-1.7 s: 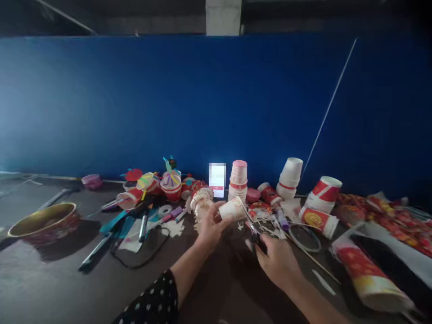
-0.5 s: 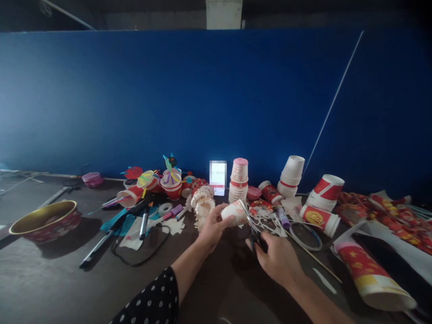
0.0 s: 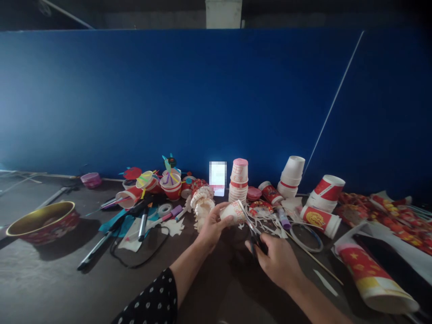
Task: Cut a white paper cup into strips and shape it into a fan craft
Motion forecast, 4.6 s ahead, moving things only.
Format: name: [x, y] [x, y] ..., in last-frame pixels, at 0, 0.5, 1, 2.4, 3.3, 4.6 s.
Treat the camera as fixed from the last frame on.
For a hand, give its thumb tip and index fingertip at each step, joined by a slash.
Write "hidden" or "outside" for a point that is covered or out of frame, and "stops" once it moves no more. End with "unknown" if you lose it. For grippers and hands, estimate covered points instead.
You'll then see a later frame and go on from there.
left hand: [233, 215]/[230, 204] [234, 215]/[230, 204] [233, 215]/[229, 203] [238, 218]/[235, 206] [236, 215]/[234, 205] [237, 218]/[238, 206]

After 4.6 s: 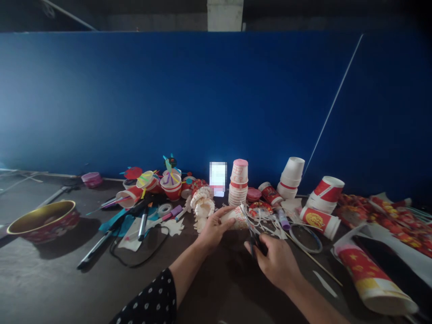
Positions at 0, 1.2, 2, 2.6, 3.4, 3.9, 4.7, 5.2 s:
white paper cup with red print: [234, 218] [233, 216] [233, 214] [234, 216] [241, 228] [242, 229] [241, 232] [243, 233]
black-handled scissors: [253, 232] [253, 232] [261, 228] [265, 225] [274, 225] [273, 226] [273, 226] [270, 227]
left hand: [237, 218]/[238, 207] [235, 216]/[230, 204] [225, 207]/[227, 205] [223, 205]/[229, 206] [238, 219]/[239, 219] [238, 217]/[240, 220] [239, 219]/[240, 221] [241, 222]/[241, 222]
right hand: [249, 242]/[259, 254] [250, 239]/[257, 253] [256, 231]/[257, 242] [261, 228]/[259, 234] [253, 235]/[260, 233] [256, 233]/[260, 234] [256, 232]/[261, 232] [251, 237]/[259, 237]

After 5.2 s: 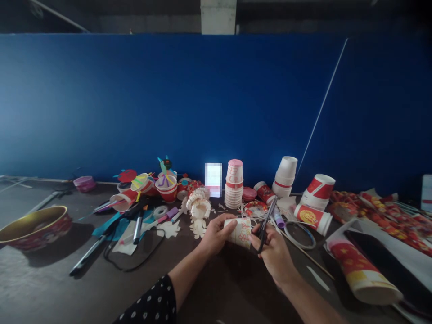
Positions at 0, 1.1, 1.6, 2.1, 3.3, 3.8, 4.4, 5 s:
white paper cup with red print: [239, 232] [239, 227] [236, 224] [233, 224] [244, 216] [241, 215] [234, 212] [224, 199]
black-handled scissors: [265, 225] [271, 221] [267, 223] [267, 222] [275, 224] [271, 223] [263, 227] [238, 249]
left hand: [236, 221]/[238, 221] [240, 227]/[236, 210] [237, 222]/[238, 213] [231, 218]/[235, 216] [243, 223]/[247, 235] [242, 223]/[241, 227] [232, 218]/[231, 223] [222, 208]/[225, 208]
right hand: [246, 235]/[255, 235] [250, 231]/[257, 232] [250, 231]/[255, 234] [249, 232]/[253, 231] [254, 227]/[261, 230] [251, 230]/[256, 233] [245, 233]/[248, 235] [229, 254]/[238, 276]

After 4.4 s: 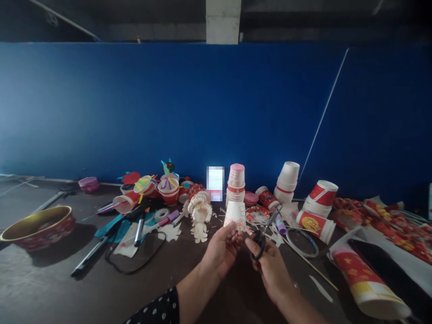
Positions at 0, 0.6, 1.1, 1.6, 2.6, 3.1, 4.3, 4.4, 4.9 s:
white paper cup with red print: [236, 217] [225, 203] [227, 204] [236, 214] stops
black-handled scissors: [265, 233] [239, 255] [239, 256] [243, 247] stops
left hand: [234, 223]/[232, 228] [224, 213]/[226, 213] [226, 213]/[228, 214] [236, 222]/[241, 226] stops
right hand: [246, 239]/[249, 240] [230, 260]/[238, 283] [228, 262]/[238, 281] [231, 262]/[230, 269] [232, 259]/[228, 264] [231, 260]/[231, 268] [231, 262]/[228, 259] stops

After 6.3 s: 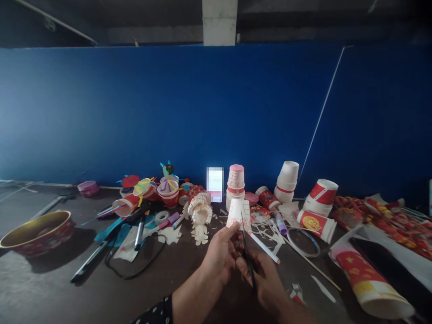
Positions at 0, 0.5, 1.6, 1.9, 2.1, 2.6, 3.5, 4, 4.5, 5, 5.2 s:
white paper cup with red print: [239, 215] [238, 214] [238, 214] [242, 218] [242, 218] [240, 217] [238, 219] [230, 216] [230, 216] [232, 219] [232, 219]
left hand: [237, 223]/[239, 229] [239, 220]/[236, 230] [240, 221]/[235, 232] [244, 226]/[239, 237] [243, 227]/[239, 238] [242, 225]/[239, 235] [224, 211]/[234, 210] [223, 210]/[224, 205] [224, 212]/[221, 202] [228, 213]/[223, 203] [228, 213]/[224, 204]
right hand: [235, 264]/[230, 263] [235, 262]/[236, 271] [236, 257]/[240, 270] [238, 255]/[237, 263] [239, 254]/[239, 264] [240, 252]/[235, 259] [237, 254]/[249, 280] [233, 259]/[244, 282] [231, 266]/[240, 277] stops

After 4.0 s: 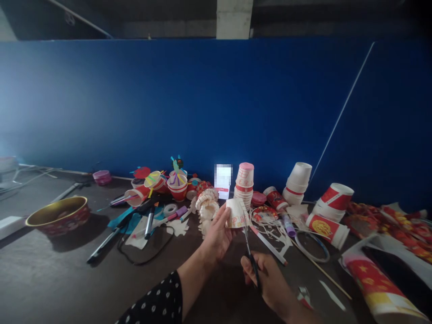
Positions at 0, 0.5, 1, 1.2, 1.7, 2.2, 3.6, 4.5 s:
white paper cup with red print: [237, 213] [237, 214] [239, 216] [239, 217] [239, 216] [239, 216] [244, 221] [243, 220]
left hand: [231, 207]/[232, 202] [232, 209]/[229, 199] [236, 211]/[231, 200] [236, 211]/[231, 201] [236, 211]/[231, 202] [235, 210]/[230, 200] [241, 215]/[236, 203] [240, 214]/[234, 201]

